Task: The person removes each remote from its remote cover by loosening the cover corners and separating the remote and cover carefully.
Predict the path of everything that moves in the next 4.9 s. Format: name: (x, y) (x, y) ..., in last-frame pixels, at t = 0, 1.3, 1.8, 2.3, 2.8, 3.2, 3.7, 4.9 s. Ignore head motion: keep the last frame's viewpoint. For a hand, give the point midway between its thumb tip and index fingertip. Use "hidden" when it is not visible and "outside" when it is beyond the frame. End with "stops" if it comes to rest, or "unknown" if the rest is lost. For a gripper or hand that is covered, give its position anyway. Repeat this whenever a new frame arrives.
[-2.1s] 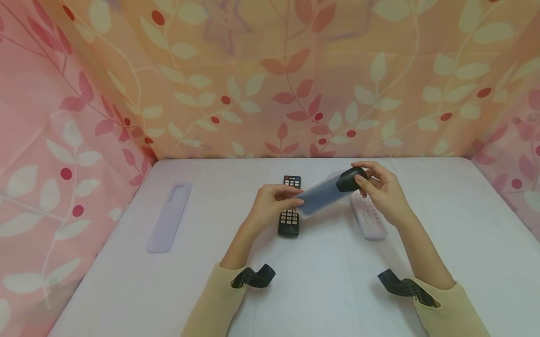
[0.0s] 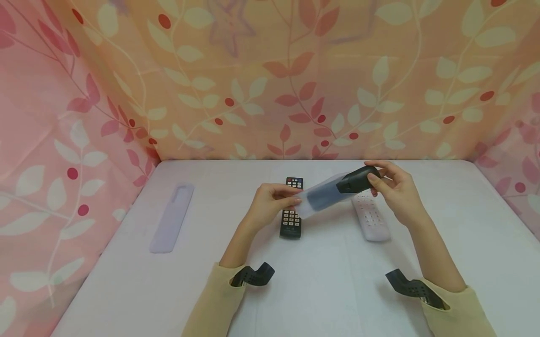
small black rounded remote: (343, 186) (351, 183) (352, 183) (354, 182) (356, 182) (357, 181) (358, 181) (362, 180)
right hand: (364, 170) (373, 168) (376, 167) (378, 167) (381, 166) (381, 165) (381, 165) (385, 164)

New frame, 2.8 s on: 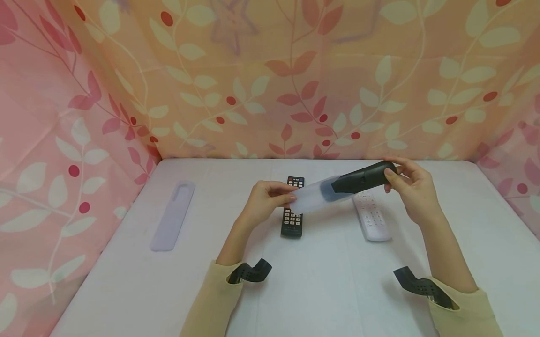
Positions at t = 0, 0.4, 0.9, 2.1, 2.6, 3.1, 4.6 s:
small black rounded remote: (358, 182) (359, 181) (360, 181) (364, 180) (357, 183) (350, 189) (356, 183)
short translucent silicone remote cover: (316, 196) (315, 196) (314, 196) (314, 196) (311, 208) (305, 220) (304, 213)
left hand: (296, 195) (295, 195) (293, 194) (293, 196) (302, 202) (310, 205) (304, 201)
right hand: (383, 166) (383, 165) (383, 164) (387, 164) (377, 167) (368, 170) (379, 167)

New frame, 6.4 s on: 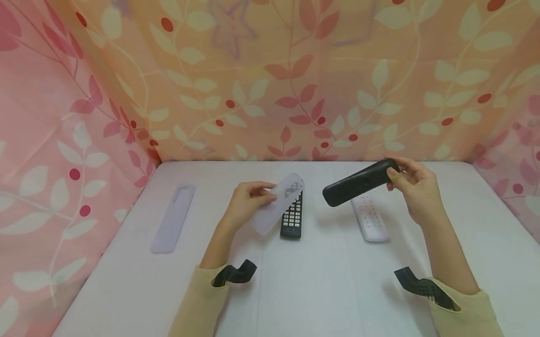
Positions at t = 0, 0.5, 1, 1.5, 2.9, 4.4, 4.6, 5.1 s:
small black rounded remote: (360, 183) (359, 182) (355, 182) (350, 180) (347, 180) (342, 183) (341, 185) (339, 192)
short translucent silicone remote cover: (278, 204) (267, 205) (255, 208) (249, 208) (235, 207) (211, 212) stops
left hand: (274, 193) (262, 195) (249, 197) (243, 197) (228, 196) (205, 202) stops
right hand: (386, 165) (382, 165) (375, 169) (367, 172) (356, 179) (348, 184) (347, 187) (343, 194)

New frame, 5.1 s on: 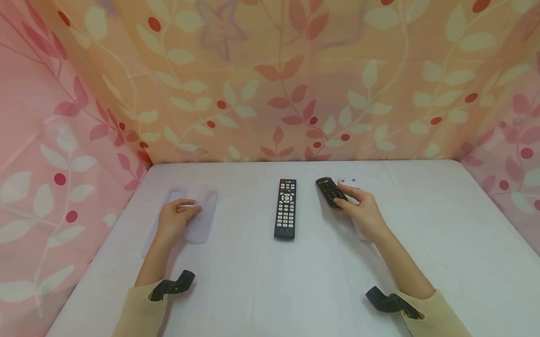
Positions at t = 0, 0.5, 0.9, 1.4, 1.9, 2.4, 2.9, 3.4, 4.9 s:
small black rounded remote: (332, 192) (325, 194) (325, 195) (321, 198) (320, 201) (319, 203) (319, 205) (320, 200) (320, 200)
left hand: (196, 206) (194, 210) (193, 212) (192, 214) (191, 213) (191, 213) (191, 211) (197, 207) (287, 188)
right hand: (336, 194) (332, 199) (328, 204) (325, 209) (321, 213) (321, 213) (325, 210) (333, 202) (361, 186)

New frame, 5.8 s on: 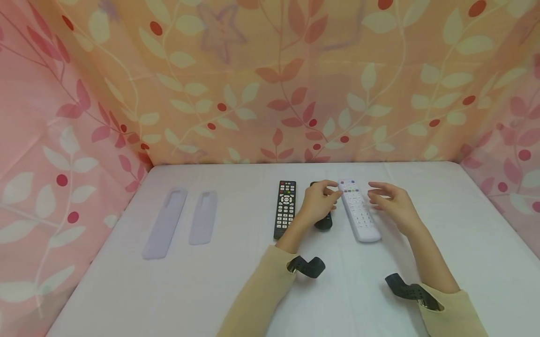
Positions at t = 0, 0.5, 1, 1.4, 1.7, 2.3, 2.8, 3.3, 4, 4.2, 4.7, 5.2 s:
white remote in a translucent cover: (359, 211) (359, 211) (358, 211) (359, 210) (360, 208) (359, 203) (356, 198) (354, 192) (353, 186) (354, 185) (356, 181) (360, 186)
left hand: (340, 188) (348, 195) (350, 201) (351, 201) (353, 199) (353, 195) (349, 191) (343, 185) (342, 180) stops
right hand: (371, 189) (367, 196) (364, 202) (365, 202) (367, 199) (367, 194) (365, 190) (363, 184) (363, 180) stops

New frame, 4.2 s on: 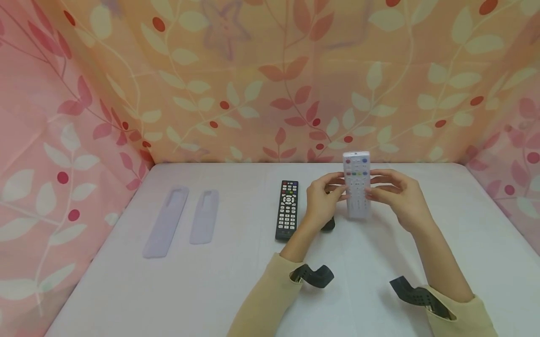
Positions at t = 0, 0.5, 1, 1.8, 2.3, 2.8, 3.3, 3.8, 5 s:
white remote in a translucent cover: (358, 186) (360, 182) (364, 187) (359, 191) (358, 192) (358, 192) (358, 195) stops

